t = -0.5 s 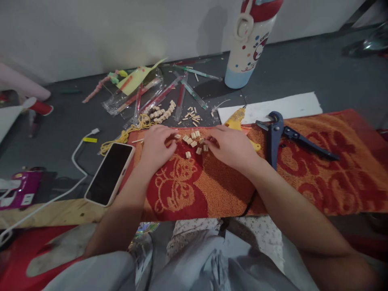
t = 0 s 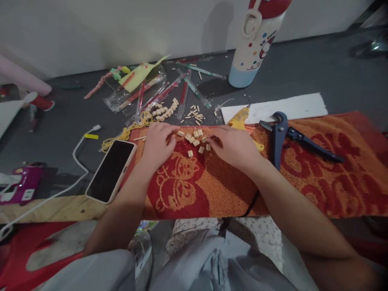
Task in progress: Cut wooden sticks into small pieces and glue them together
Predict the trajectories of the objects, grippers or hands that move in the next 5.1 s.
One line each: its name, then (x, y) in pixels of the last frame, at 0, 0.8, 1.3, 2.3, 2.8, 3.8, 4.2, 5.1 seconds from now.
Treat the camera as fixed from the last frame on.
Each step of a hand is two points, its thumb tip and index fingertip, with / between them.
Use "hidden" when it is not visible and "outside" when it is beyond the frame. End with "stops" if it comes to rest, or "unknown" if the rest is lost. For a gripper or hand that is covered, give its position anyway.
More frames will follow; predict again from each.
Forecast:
small glued wooden block: (181, 134) (183, 130) (194, 140) (198, 153) stops
left hand: (174, 135)/(180, 130) (181, 134)/(181, 132) (188, 144)/(187, 131) (189, 159)/(190, 152) (187, 158)/(189, 153) (188, 159)/(190, 153) (188, 158)/(190, 153) (187, 159)/(187, 155)
right hand: (211, 139)/(211, 142) (206, 137)/(209, 144) (195, 143)/(192, 141) (201, 151)/(197, 152) (198, 157)/(198, 154) (204, 152)/(202, 153) (203, 154)/(202, 154) (211, 149)/(212, 146)

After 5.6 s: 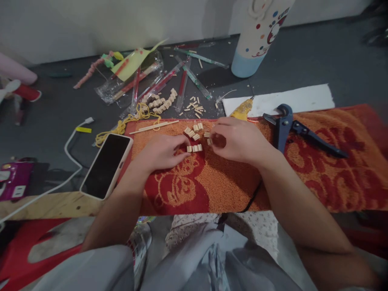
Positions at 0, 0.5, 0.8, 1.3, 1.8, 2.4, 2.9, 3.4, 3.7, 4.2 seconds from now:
small glued wooden block: (196, 137) (196, 137) (199, 136) (204, 146) stops
right hand: (216, 140)/(215, 142) (195, 139)/(201, 138) (201, 138)/(201, 139) (209, 147)/(207, 147) (210, 147)/(207, 149) (218, 134)/(212, 135) (217, 135)/(202, 135) (216, 134)/(207, 132) (216, 136)/(210, 138) (219, 134)/(209, 134)

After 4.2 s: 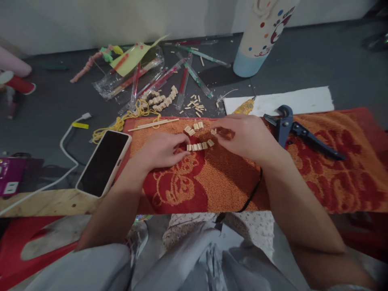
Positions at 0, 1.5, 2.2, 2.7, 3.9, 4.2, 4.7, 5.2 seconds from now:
small glued wooden block: (214, 132) (214, 141) (214, 141) (214, 141) (215, 130) (214, 130) hidden hidden
right hand: (219, 133)/(210, 133) (215, 145)/(210, 144) (213, 143)/(211, 144) (213, 143)/(210, 144) (220, 131)/(210, 132) (220, 130)/(209, 130) (202, 133)/(196, 131) (196, 132)/(194, 131)

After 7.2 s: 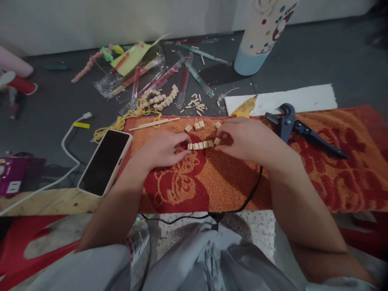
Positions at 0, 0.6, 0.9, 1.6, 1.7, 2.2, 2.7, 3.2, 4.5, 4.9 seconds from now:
small glued wooden block: (216, 141) (216, 137) (209, 135) (201, 133) (205, 131) (216, 141) stops
small glued wooden block: (189, 128) (189, 128) (189, 128) (189, 128) (189, 128) (189, 128) (189, 128) (189, 128) (192, 132) (188, 137)
left hand: (188, 151)/(187, 148) (189, 153)/(187, 146) (191, 144)/(193, 130) (174, 120)/(173, 127) (158, 112)/(159, 118) (156, 119)/(157, 111) (170, 124)/(174, 117) (180, 133)/(188, 125) (193, 133)/(191, 132) (183, 128)/(182, 124)
right hand: (221, 143)/(222, 143) (219, 137)/(222, 139) (211, 137)/(212, 135) (201, 136)/(205, 136) (205, 134)/(208, 134) (223, 140)/(221, 143) (221, 141)/(219, 144) (230, 133)/(218, 134) (228, 126)/(221, 128) (228, 127)/(220, 129)

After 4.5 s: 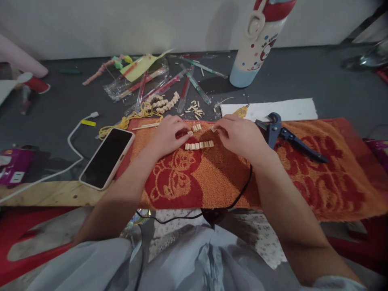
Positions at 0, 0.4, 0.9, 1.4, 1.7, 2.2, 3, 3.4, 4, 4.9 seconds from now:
small glued wooden block: (213, 129) (214, 129) (212, 129) (212, 129) (212, 129) (212, 129) (217, 142) (216, 142) (219, 141) (215, 142)
small glued wooden block: (190, 133) (186, 138) (180, 145) (184, 147) stops
left hand: (191, 135)/(189, 134) (182, 130)/(181, 126) (178, 149)/(181, 145) (183, 152)/(181, 148) (182, 151)/(181, 147) (183, 153)/(183, 146) (182, 152)/(182, 146) (181, 151)/(183, 146) (182, 151)/(183, 146) (185, 150)/(184, 146)
right hand: (222, 129)/(216, 131) (221, 130)/(215, 132) (219, 132)/(212, 134) (218, 132)/(213, 136) (224, 128)/(217, 130) (220, 130)/(210, 128) (222, 139)/(218, 141) (221, 140)/(216, 143) (220, 142)/(217, 142) (218, 141)/(214, 143)

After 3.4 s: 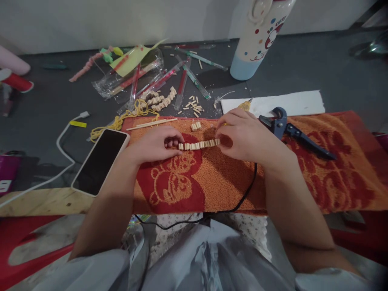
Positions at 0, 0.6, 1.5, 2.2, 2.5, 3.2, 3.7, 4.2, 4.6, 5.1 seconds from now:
left hand: (181, 152)/(182, 146) (182, 152)/(182, 147) (184, 151)/(183, 146) (187, 152)/(185, 146) (187, 152)/(185, 147) (189, 152)/(189, 147) (190, 152)/(191, 146) (191, 149)/(191, 144) (190, 144)/(189, 140) (189, 146)/(189, 138)
right hand: (223, 139)/(218, 142) (222, 141)/(219, 141) (220, 140)/(216, 142) (216, 143)/(212, 142) (216, 143)/(211, 142) (216, 143)/(210, 142) (216, 144)/(210, 142) (215, 141)/(210, 143) (215, 137)/(210, 138) (213, 141)/(209, 140)

